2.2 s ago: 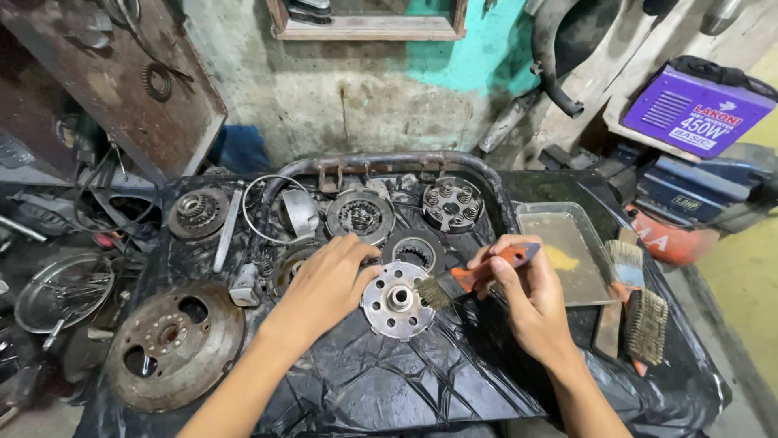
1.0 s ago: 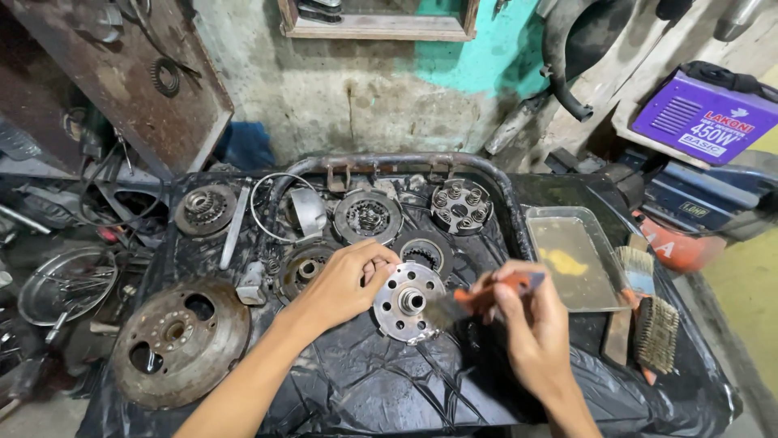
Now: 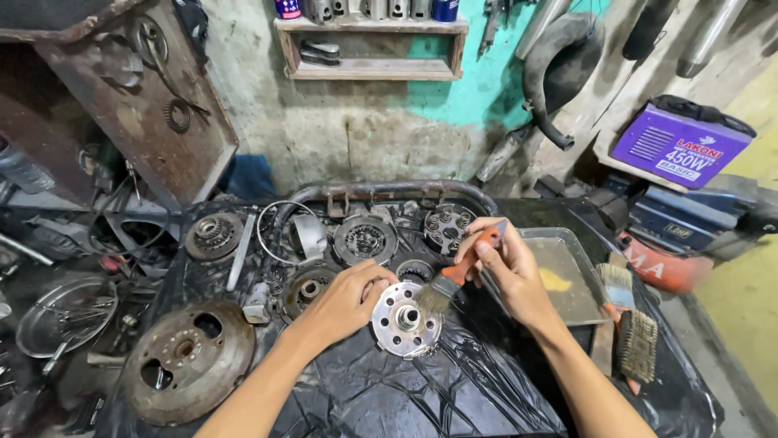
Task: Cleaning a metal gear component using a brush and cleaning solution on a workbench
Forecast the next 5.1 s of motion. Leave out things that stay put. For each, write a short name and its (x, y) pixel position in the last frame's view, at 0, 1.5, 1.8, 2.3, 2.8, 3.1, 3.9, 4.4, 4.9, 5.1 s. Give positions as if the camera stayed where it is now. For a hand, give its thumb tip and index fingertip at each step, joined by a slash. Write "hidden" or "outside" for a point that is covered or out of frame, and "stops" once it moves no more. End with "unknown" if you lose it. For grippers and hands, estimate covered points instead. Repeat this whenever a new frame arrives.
orange-handled paintbrush: (461, 270) (459, 274) (454, 268) (455, 268) (453, 270) (455, 269) (471, 282) (480, 315) (469, 313) (485, 294)
left hand: (385, 280)/(396, 283) (381, 281)/(396, 282) (377, 282)/(397, 282) (374, 290)/(394, 265) (366, 286)/(387, 252) (362, 286)/(384, 251) (370, 284)/(385, 252) stops
right hand: (480, 242)/(471, 230) (476, 243)/(471, 233) (476, 247)/(471, 239) (467, 260)/(464, 255) (472, 258)/(470, 254) (475, 252)/(473, 249) (487, 264)/(484, 245) (505, 301)/(504, 290) (490, 295)/(485, 286) (510, 276)/(510, 267)

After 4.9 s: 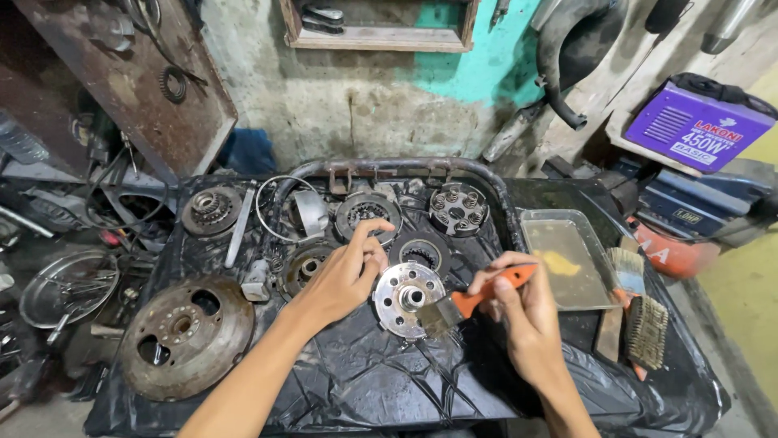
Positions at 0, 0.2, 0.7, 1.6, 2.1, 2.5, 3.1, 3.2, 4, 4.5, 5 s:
orange-handled paintbrush: (477, 297) (494, 277) (466, 262) (485, 266) (476, 302) (477, 303) (467, 286) (470, 293) (553, 295) (549, 293) (487, 273)
silver perforated disc with hub: (410, 299) (411, 299) (412, 300) (407, 309) (402, 337) (401, 336) (401, 339) (401, 339) (401, 339) (401, 339) (403, 327)
dark toothed ring gear: (419, 255) (419, 255) (419, 255) (419, 255) (419, 255) (419, 255) (426, 254) (425, 255) (476, 263) stops
left hand: (376, 259)/(390, 231) (379, 262)/(392, 230) (384, 270)/(391, 236) (382, 278)/(379, 247) (370, 307)/(381, 280) (349, 303)/(387, 291) (426, 295)/(422, 272) (430, 304)/(424, 270) (486, 308)/(462, 285) (467, 281)/(465, 277) (405, 334)/(409, 316)
right hand: (500, 279)/(494, 269) (521, 259)/(521, 250) (485, 238)/(485, 222) (513, 244)/(512, 235) (500, 278)/(498, 270) (501, 283)/(502, 274) (488, 264)/(483, 258) (480, 271)/(476, 266) (596, 274)/(595, 265) (593, 272)/(594, 262) (513, 239)/(508, 234)

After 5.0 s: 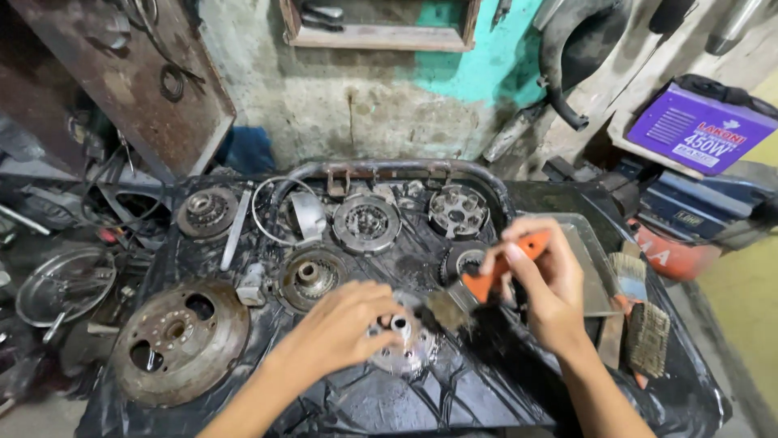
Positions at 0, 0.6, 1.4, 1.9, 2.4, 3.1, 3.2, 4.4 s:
orange-handled paintbrush: (486, 281) (446, 246) (448, 249) (455, 244) (466, 234) (442, 228) (445, 230) (448, 224)
silver perforated disc with hub: (400, 333) (403, 300) (400, 299) (406, 291) (405, 274) (396, 272) stops
left hand: (402, 340)/(407, 322) (398, 304)/(385, 292) (375, 319)/(340, 328) (388, 308)/(373, 305) (381, 270)/(378, 260) (361, 259)/(376, 247) (363, 260)/(374, 249) (359, 252)/(364, 226)
right hand: (513, 247)/(508, 241) (456, 211)/(451, 203) (457, 214)/(455, 213) (467, 207)/(466, 209) (486, 199)/(485, 192) (471, 208)/(477, 201) (467, 210)/(475, 203) (474, 208)/(479, 201)

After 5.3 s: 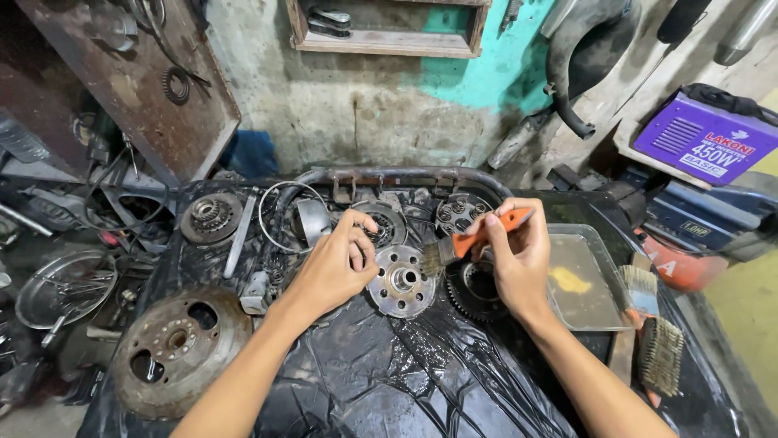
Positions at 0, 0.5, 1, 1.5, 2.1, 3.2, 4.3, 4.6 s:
orange-handled paintbrush: (472, 240) (466, 243) (456, 235) (467, 240) (467, 241) (475, 246) (458, 242) (455, 240)
left hand: (372, 267)/(373, 236) (365, 258)/(377, 240) (370, 259)/(380, 246) (376, 253)/(385, 245) (376, 253)/(383, 244) (373, 259)/(384, 217) stops
right hand: (492, 215)/(501, 211) (487, 222)/(493, 217) (484, 220)/(492, 213) (491, 221)/(500, 214) (490, 221)/(498, 216) (494, 222)/(503, 217) (476, 225)/(487, 219) (475, 225)/(484, 221)

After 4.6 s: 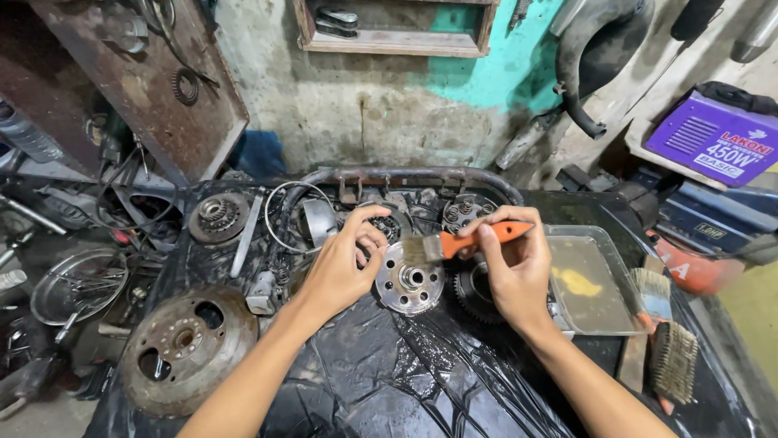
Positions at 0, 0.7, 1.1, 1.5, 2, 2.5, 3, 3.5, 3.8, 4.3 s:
orange-handled paintbrush: (462, 241) (478, 242) (481, 246) (481, 247) (490, 252) (468, 270) (485, 257) (472, 262) (478, 252) (477, 248)
right hand: (482, 225)/(492, 221) (498, 223)/(509, 220) (503, 222)/(514, 222) (501, 222)/(512, 218) (511, 224)/(519, 220) (475, 239)/(480, 228) (501, 229)/(503, 213) (482, 234)/(487, 210) (496, 227)/(497, 215) (499, 224)/(502, 212)

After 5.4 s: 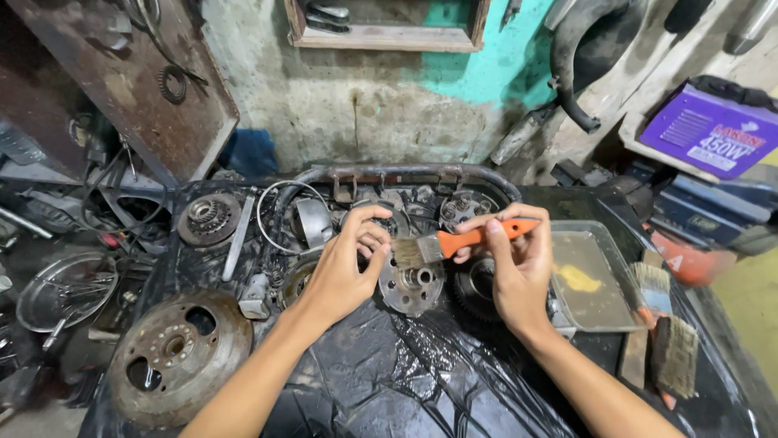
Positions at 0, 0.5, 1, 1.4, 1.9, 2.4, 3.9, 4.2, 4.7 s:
orange-handled paintbrush: (462, 240) (473, 236) (469, 238) (427, 267) (430, 280) (428, 307) (440, 304) (458, 298) (458, 295)
left hand: (383, 249)/(387, 215) (366, 250)/(384, 214) (366, 249)/(382, 214) (366, 234)/(378, 211) (376, 240)/(378, 210) (378, 249)/(375, 212) stops
right hand: (496, 222)/(503, 216) (501, 216)/(513, 212) (483, 231)/(492, 223) (447, 285)/(443, 282) (453, 299)/(448, 294) (448, 320)/(442, 321) (465, 316)/(466, 308) (471, 305)/(475, 301) (461, 293)/(470, 297)

